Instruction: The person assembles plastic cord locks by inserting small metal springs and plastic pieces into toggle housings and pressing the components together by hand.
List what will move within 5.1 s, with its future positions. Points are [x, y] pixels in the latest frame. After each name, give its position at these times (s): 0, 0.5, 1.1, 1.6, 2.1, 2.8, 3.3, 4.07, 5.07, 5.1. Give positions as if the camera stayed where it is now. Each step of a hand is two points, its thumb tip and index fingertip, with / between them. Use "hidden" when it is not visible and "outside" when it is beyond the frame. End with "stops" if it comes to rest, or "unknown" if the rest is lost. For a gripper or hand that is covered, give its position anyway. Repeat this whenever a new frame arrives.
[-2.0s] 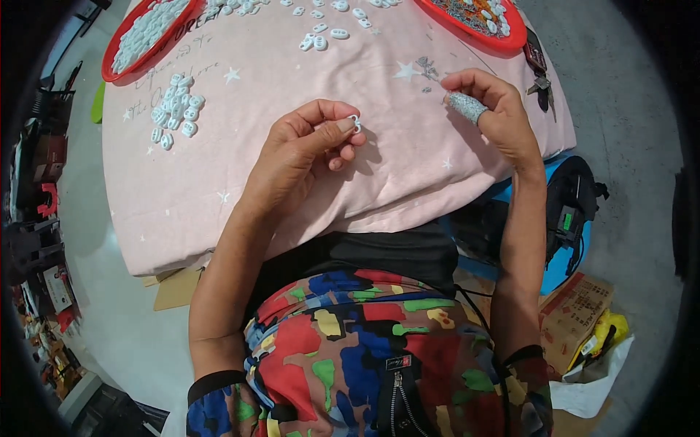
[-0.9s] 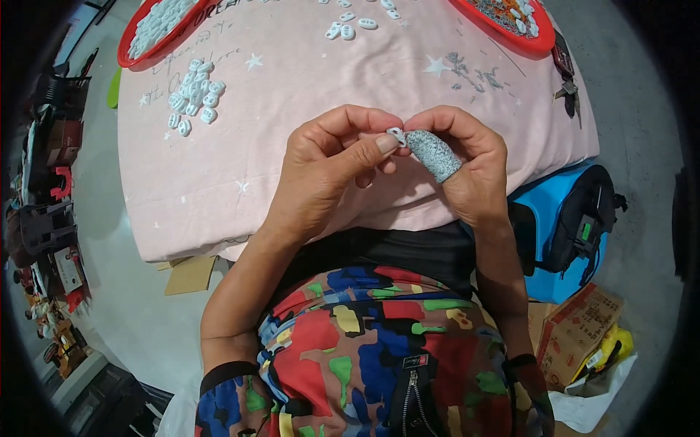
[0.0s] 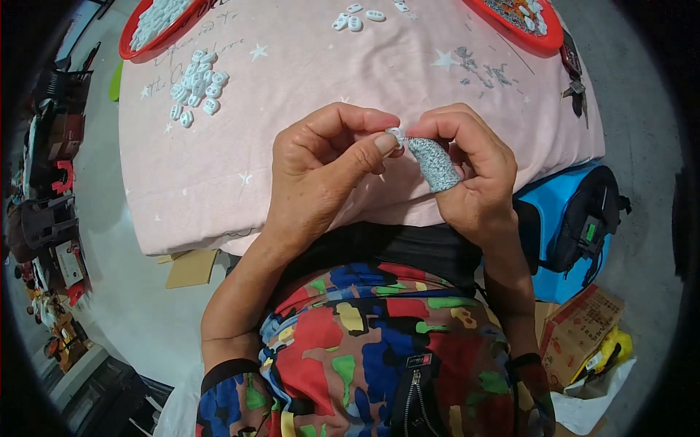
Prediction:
small white cord lock plunger: [396, 138] [395, 141] [397, 135] [396, 145] [399, 145] [384, 137] [388, 132] [375, 128] [331, 110] [329, 109]
tiny metal spring: [406, 138] hidden hidden hidden hidden [394, 134] [396, 135] [387, 128] hidden hidden
left hand: [391, 138]/[392, 122] [388, 149]/[390, 134] [378, 125]/[395, 124] [391, 145]/[394, 123] [389, 150]/[398, 129] [378, 140]/[383, 119] [380, 135]/[387, 135] [371, 124]/[376, 134] [327, 110]/[332, 120] [326, 109]/[331, 119]
right hand: [423, 149]/[419, 133] [423, 149]/[419, 134] [430, 148]/[424, 130] [425, 155]/[421, 138] [423, 155]/[422, 140] [420, 141]/[416, 128] [410, 147]/[414, 135] [408, 128]/[401, 118] [390, 29]/[372, 11] [388, 31]/[368, 13]

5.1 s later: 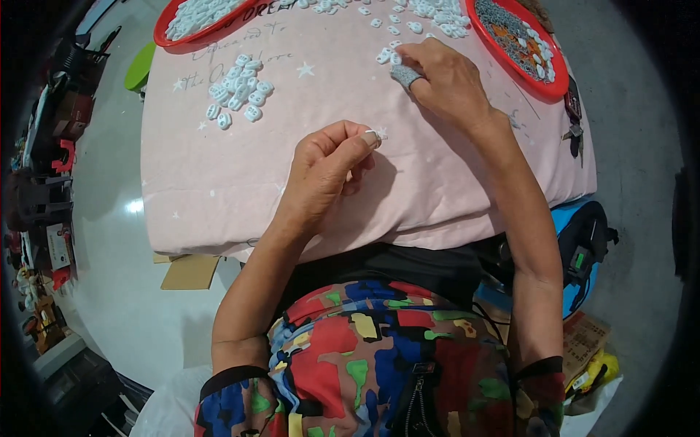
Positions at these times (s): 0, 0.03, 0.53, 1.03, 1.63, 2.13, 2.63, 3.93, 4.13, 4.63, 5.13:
small white cord lock plunger: [374, 137] [372, 136] [387, 134] [397, 149] [396, 147] [398, 148] [400, 150] [413, 159] [413, 159] [413, 154] [415, 160]
white oval cord lock housing: [396, 58] [394, 57] [403, 126] [414, 147] [426, 146] [425, 148] [423, 150] [429, 158] stops
left hand: [371, 137]/[373, 145] [371, 135]/[372, 144] [381, 132]/[392, 134] [393, 148]/[401, 145] [392, 147]/[396, 150] [396, 149]/[399, 153] [399, 151]/[400, 155] [408, 161]/[412, 158] [410, 162]/[412, 162] [404, 151]/[414, 157] [408, 157]/[417, 165]
right hand: [424, 69]/[411, 50] [421, 70]/[407, 51] [421, 136]/[401, 108] [423, 164]/[414, 131] [435, 154]/[420, 133] [433, 156]/[421, 135] [430, 159]/[420, 138] [439, 172]/[424, 150] [438, 172]/[423, 151] [426, 171]/[424, 140] [422, 176]/[428, 138]

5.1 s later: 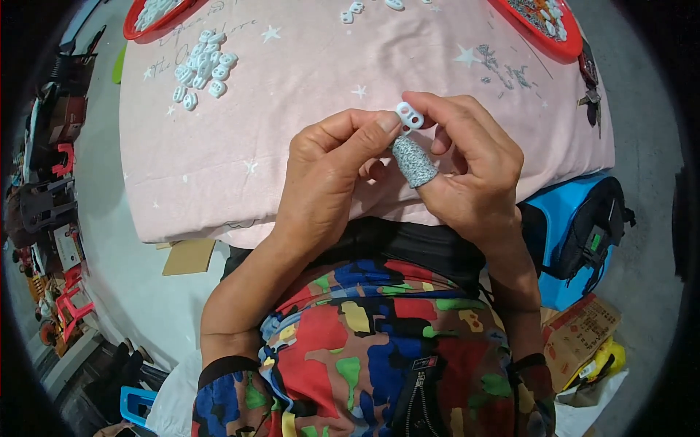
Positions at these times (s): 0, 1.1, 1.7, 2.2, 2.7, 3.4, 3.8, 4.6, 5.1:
small white cord lock plunger: [400, 123] [404, 137] [395, 140] [396, 138] hidden hidden [380, 128] hidden hidden
white oval cord lock housing: [409, 115] [413, 138] [403, 140] [402, 143] [402, 145] [393, 135] [387, 129] hidden hidden
small white cord lock plunger: [346, 17] [346, 17] [346, 17] [346, 17] [346, 17] [346, 17] [346, 17] [346, 17] [378, 39]
left hand: [391, 120]/[404, 129] [396, 129]/[403, 136] [389, 130]/[391, 144] [388, 129]/[394, 142] [390, 134]/[392, 148] [384, 142]/[387, 155] [372, 125]/[376, 138] [284, 17]/[280, 9] [375, 40]/[373, 44]
right hand: [412, 144]/[414, 96] [424, 148]/[407, 110] [416, 154]/[408, 121] [411, 155]/[417, 134] [408, 156]/[423, 143] [404, 165]/[414, 152] [403, 151]/[392, 118] [523, 81]/[510, 58] [518, 67]/[510, 49]

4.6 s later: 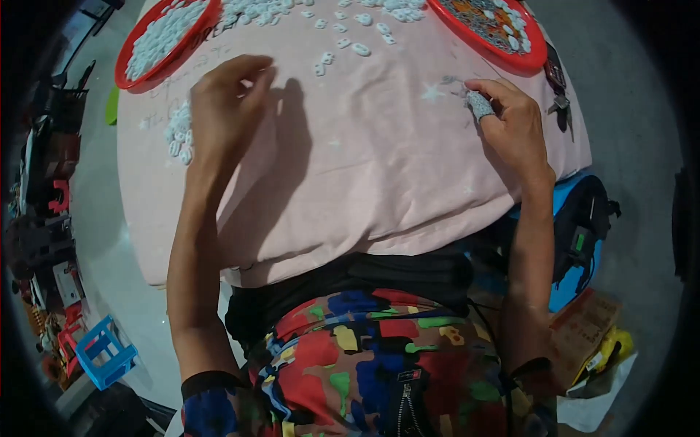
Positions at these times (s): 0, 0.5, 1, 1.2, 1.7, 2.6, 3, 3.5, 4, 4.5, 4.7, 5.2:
small white cord lock plunger: [319, 69] [351, 90] [373, 118] [370, 118] [373, 121] [379, 124] [374, 124] [386, 142] [395, 155] [397, 154] [386, 152] [394, 152]
left hand: [266, 73]/[262, 63] [348, 92]/[347, 94] [369, 119]/[373, 118] [368, 119]/[370, 119] [368, 121]/[371, 117] [373, 127]/[374, 125] [370, 128]/[374, 116] [378, 140]/[385, 137] [385, 150]/[393, 148] [388, 152]/[392, 149] [381, 149]/[385, 149] [388, 148]/[393, 148]
right hand: [490, 107]/[476, 86] [484, 93]/[476, 76] [474, 86]/[471, 76] [476, 97]/[472, 86] [505, 111]/[491, 88] [492, 113]/[485, 103] [491, 118]/[486, 110] [426, 158]/[417, 142] [418, 160]/[412, 147] [414, 162]/[411, 149] [406, 160]/[400, 144] [411, 160]/[405, 146]

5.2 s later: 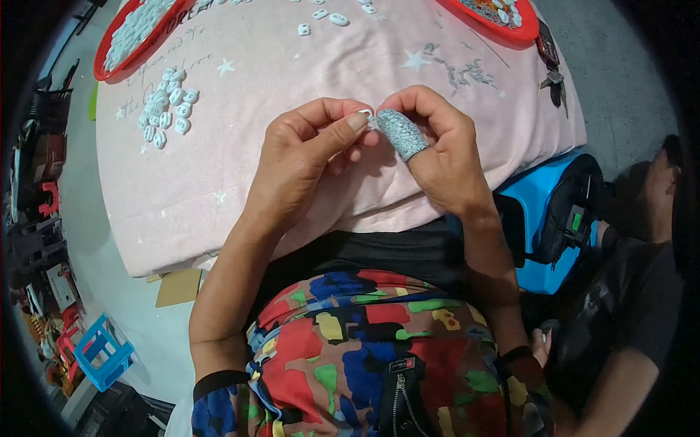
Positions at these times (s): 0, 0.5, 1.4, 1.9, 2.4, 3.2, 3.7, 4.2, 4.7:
small white cord lock plunger: [369, 119] [369, 122] [373, 136] [378, 139] [376, 140] [348, 132] [349, 134] [341, 124] [343, 130]
tiny metal spring: hidden hidden hidden [392, 139] [387, 140] [361, 130] [357, 132] [352, 121] hidden
left hand: [362, 115]/[369, 117] [357, 119]/[366, 123] [368, 139]/[371, 123] [376, 145]/[375, 123] [376, 146]/[373, 123] [346, 135]/[347, 119] [347, 137]/[350, 122] [335, 127]/[338, 113] [338, 130]/[337, 118]
right hand: [389, 129]/[382, 115] [391, 134]/[383, 116] [416, 137]/[419, 125] [409, 153]/[398, 132] [404, 151]/[394, 130] [392, 137]/[383, 121] [376, 143]/[373, 131] [376, 127]/[370, 114] [364, 131]/[362, 121]

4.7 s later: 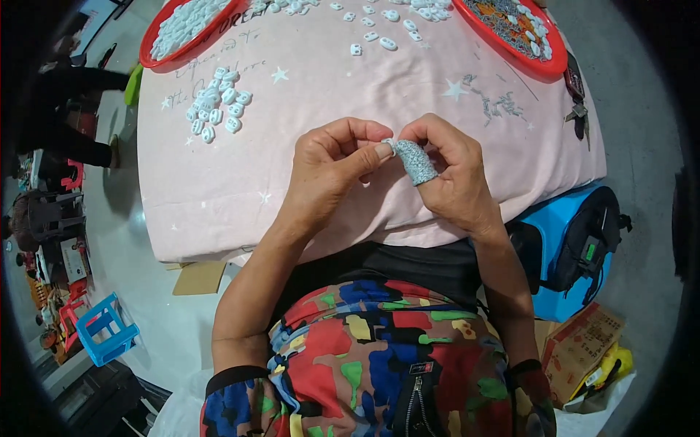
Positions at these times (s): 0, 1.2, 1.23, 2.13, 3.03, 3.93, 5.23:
small white cord lock plunger: [389, 147] [368, 129] [369, 129] [380, 146] [385, 148] [383, 146] [396, 156]
white oval cord lock housing: [387, 44] [404, 94] [405, 99] [413, 138] [392, 147] [417, 124] [408, 148]
tiny metal spring: hidden [376, 126] [377, 126] [387, 141] hidden [390, 138] hidden
left hand: [385, 148]/[385, 137] [366, 130]/[368, 120] [367, 131]/[370, 121] [376, 143]/[381, 131] [380, 144]/[384, 133] [377, 139]/[379, 132] [394, 159]/[390, 143]
right hand: [408, 151]/[407, 142] [417, 106]/[398, 87] [417, 110]/[399, 91] [427, 148]/[414, 128] [401, 161]/[396, 126] [442, 131]/[430, 111] [427, 154]/[413, 145]

